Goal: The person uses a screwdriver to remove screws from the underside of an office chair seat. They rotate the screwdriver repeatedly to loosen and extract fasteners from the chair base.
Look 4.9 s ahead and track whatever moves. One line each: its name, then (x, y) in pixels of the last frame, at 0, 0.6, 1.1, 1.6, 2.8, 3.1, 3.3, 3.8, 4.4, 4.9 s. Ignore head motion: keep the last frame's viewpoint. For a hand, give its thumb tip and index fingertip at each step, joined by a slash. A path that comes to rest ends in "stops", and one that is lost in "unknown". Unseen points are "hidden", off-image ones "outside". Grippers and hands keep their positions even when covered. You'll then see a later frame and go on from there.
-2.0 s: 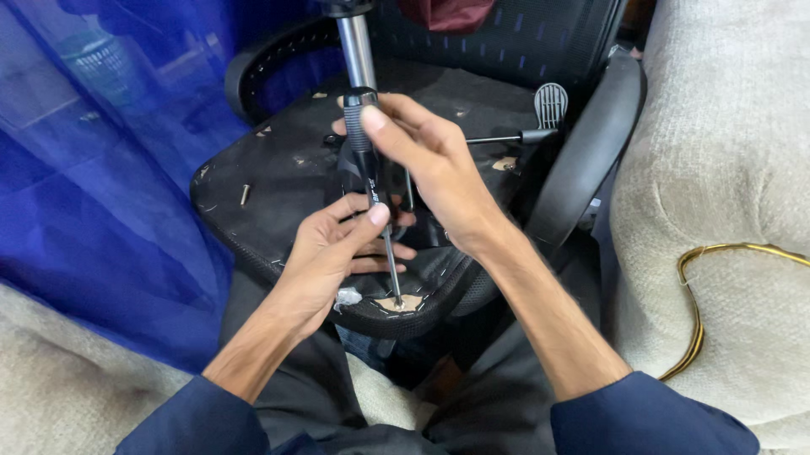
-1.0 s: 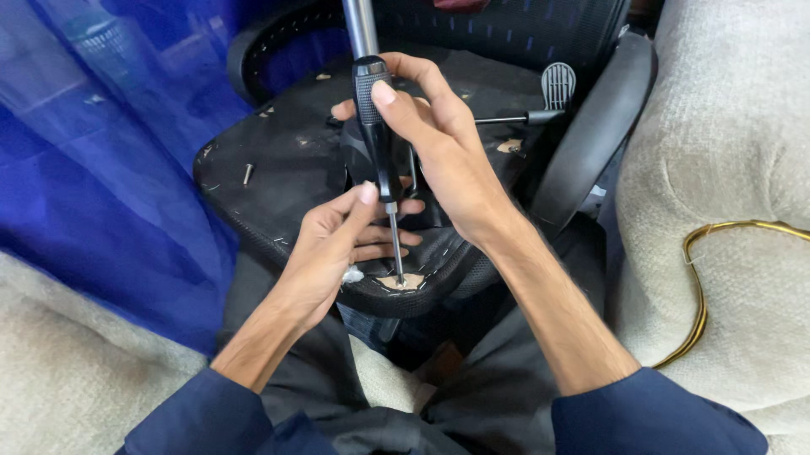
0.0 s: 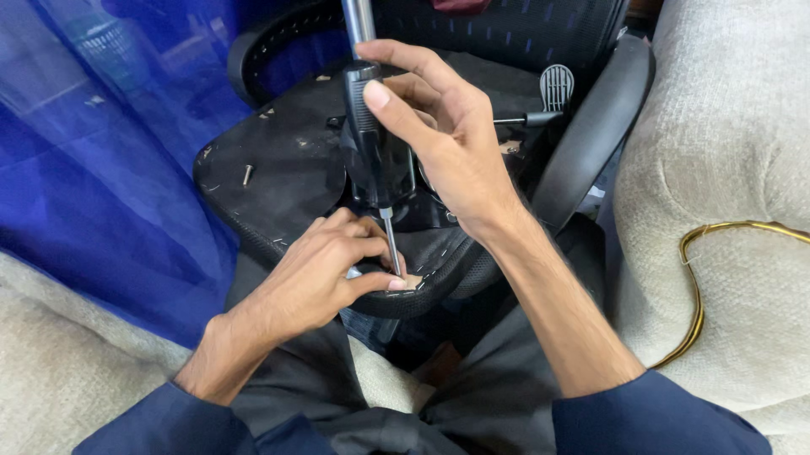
black-handled screwdriver: (375, 162) (381, 166) (390, 165) (384, 157) (374, 159) (398, 168) (389, 160) stops
left hand: (400, 288)/(393, 269) (407, 293)/(387, 274) (411, 288)/(388, 270) (397, 244)/(412, 248) (398, 244)/(409, 249) (403, 252)/(407, 244) (407, 251)/(401, 248) (394, 227)/(409, 229) (385, 226)/(404, 211) (396, 226)/(410, 208)
right hand: (372, 100)/(362, 50) (366, 115)/(377, 53) (363, 127)/(382, 68) (394, 87)/(370, 55) (391, 80)/(347, 88) (371, 108)/(361, 72) (390, 104)/(370, 90) (397, 88)/(360, 94) (384, 115)/(362, 98) (393, 100)/(374, 68)

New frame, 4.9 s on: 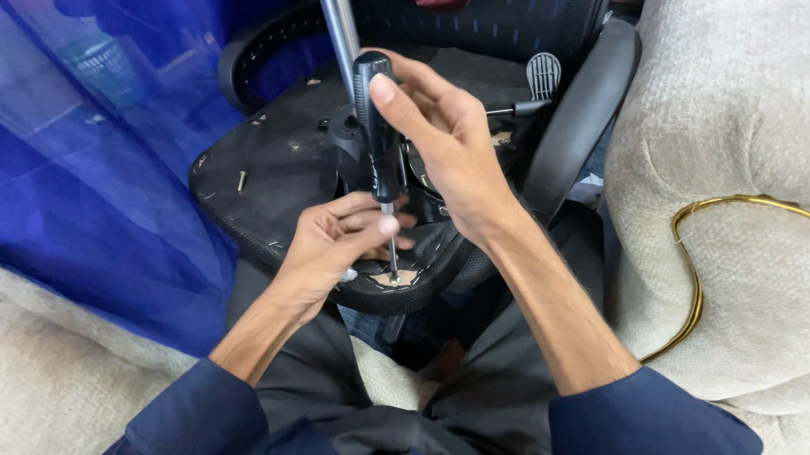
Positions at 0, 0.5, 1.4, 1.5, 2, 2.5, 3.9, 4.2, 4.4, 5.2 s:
left hand: (393, 220)/(407, 202) (378, 195)/(391, 188) (372, 186)/(395, 192) (379, 192)/(396, 194) (375, 186)/(397, 192) (378, 191)/(394, 186) (362, 183)/(402, 183) (376, 192)/(393, 186) (380, 194)/(389, 188) (356, 182)/(402, 183)
right hand: (382, 92)/(363, 62) (368, 103)/(356, 87) (382, 95)/(352, 99) (354, 105)/(344, 89) (365, 101)/(350, 81) (365, 88)/(346, 100) (362, 113)/(355, 73) (381, 94)/(353, 77) (357, 117)/(351, 81) (368, 99)/(355, 69)

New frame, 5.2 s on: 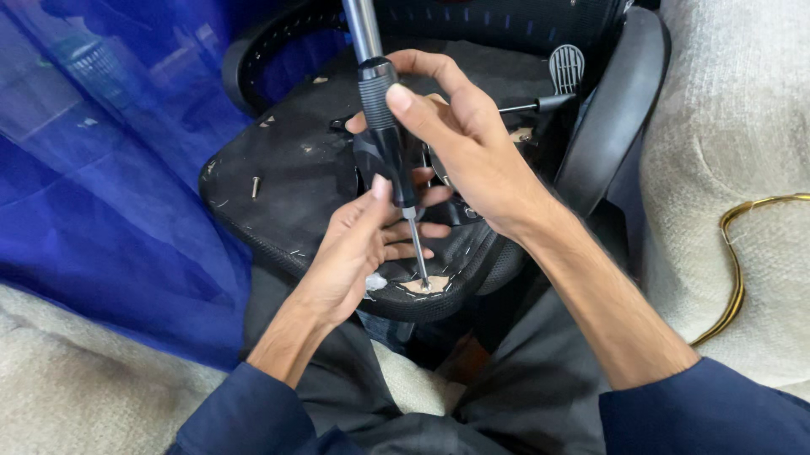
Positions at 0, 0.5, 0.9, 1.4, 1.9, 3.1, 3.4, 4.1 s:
left hand: (380, 186)/(426, 184) (408, 196)/(413, 189) (398, 195)/(420, 193) (391, 189)/(429, 190) (376, 183)/(425, 182) (369, 183)/(424, 187) (400, 193)/(425, 201) (391, 192)/(422, 200)
right hand: (399, 99)/(379, 67) (380, 105)/(372, 74) (403, 89)/(372, 82) (405, 93)/(389, 65) (382, 108)/(382, 54) (380, 86)/(384, 47) (379, 78)/(364, 60) (369, 97)/(365, 61)

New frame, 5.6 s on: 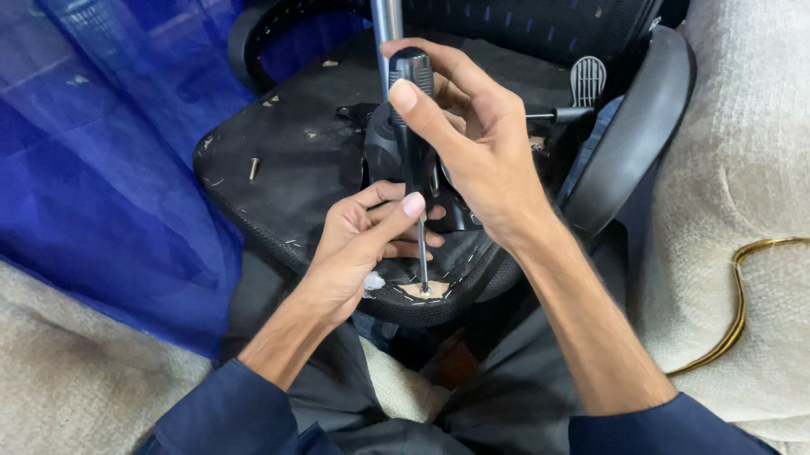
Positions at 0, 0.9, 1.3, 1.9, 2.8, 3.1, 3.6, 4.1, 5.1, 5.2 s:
left hand: (415, 197)/(429, 202) (406, 187)/(439, 201) (395, 180)/(433, 212) (393, 178)/(434, 193) (414, 197)/(434, 191) (419, 204)/(433, 190) (431, 202)/(440, 198) (426, 193)/(432, 191) (429, 210)/(413, 201) (418, 203)/(424, 199)
right hand: (407, 102)/(395, 62) (426, 92)/(401, 68) (395, 120)/(424, 72) (417, 122)/(427, 72) (426, 103)/(414, 72) (415, 96)/(423, 57) (405, 109)/(411, 72) (439, 95)/(410, 80) (394, 114)/(410, 51) (410, 110)/(413, 68)

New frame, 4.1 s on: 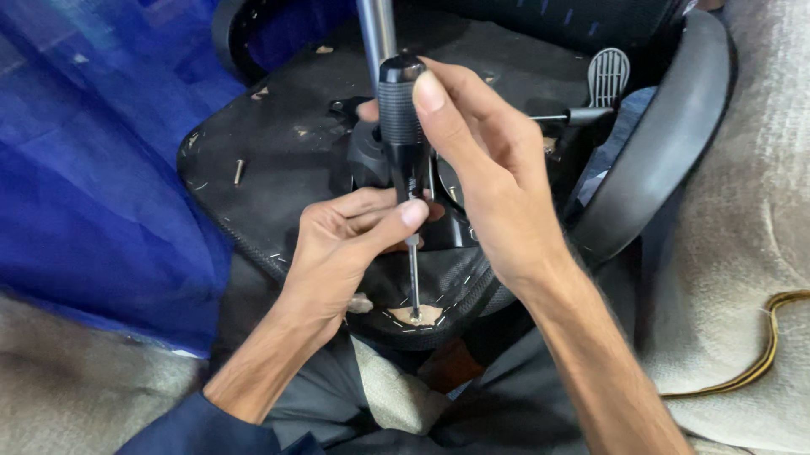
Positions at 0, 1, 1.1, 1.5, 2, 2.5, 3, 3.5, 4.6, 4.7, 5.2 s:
black-handled screwdriver: (409, 167) (400, 177) (396, 171) (394, 167) (402, 172) (402, 183) (399, 169) (396, 170) (400, 173) (403, 174) (395, 177)
left hand: (418, 210)/(428, 202) (423, 226)/(407, 214) (411, 219)/(418, 212) (386, 200)/(422, 204) (386, 205)/(432, 207) (411, 225)/(418, 217) (399, 210)/(428, 210) (384, 203)/(433, 204) (412, 222)/(426, 219) (385, 200)/(430, 214) (411, 228)/(423, 221)
right hand: (430, 104)/(398, 81) (376, 128)/(396, 47) (394, 125)/(400, 67) (414, 111)/(386, 77) (402, 119)/(388, 79) (377, 122)/(394, 70) (423, 89)/(395, 58) (398, 104)/(380, 60) (391, 111)/(384, 59) (412, 108)/(387, 48) (384, 113)/(378, 66)

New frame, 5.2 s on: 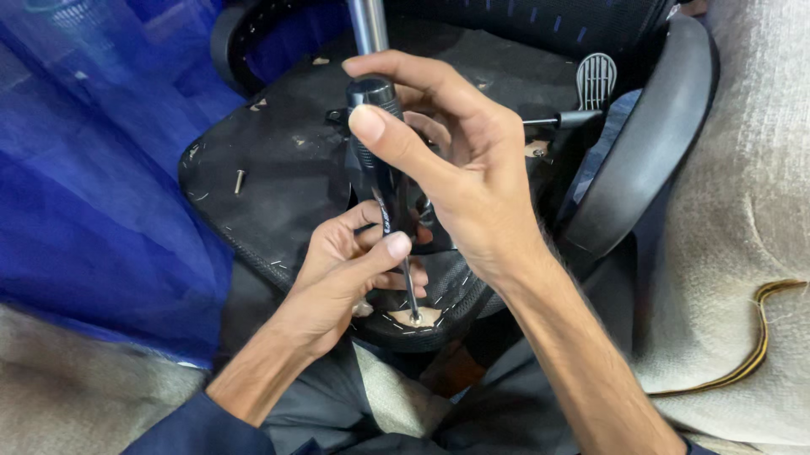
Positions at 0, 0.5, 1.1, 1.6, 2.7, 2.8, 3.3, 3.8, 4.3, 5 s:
left hand: (405, 233)/(418, 226) (409, 238)/(412, 229) (399, 228)/(424, 218) (392, 216)/(422, 208) (372, 203)/(419, 208) (382, 204)/(427, 215) (374, 202)/(422, 220) (389, 210)/(411, 224) (384, 208)/(414, 226) (400, 221)/(414, 223)
right hand: (372, 124)/(366, 79) (389, 102)/(368, 70) (389, 121)/(377, 68) (421, 98)/(380, 62) (402, 104)/(381, 57) (403, 94)/(377, 54) (387, 100)/(370, 59) (368, 112)/(380, 53) (396, 76)/(356, 63) (378, 97)/(380, 75)

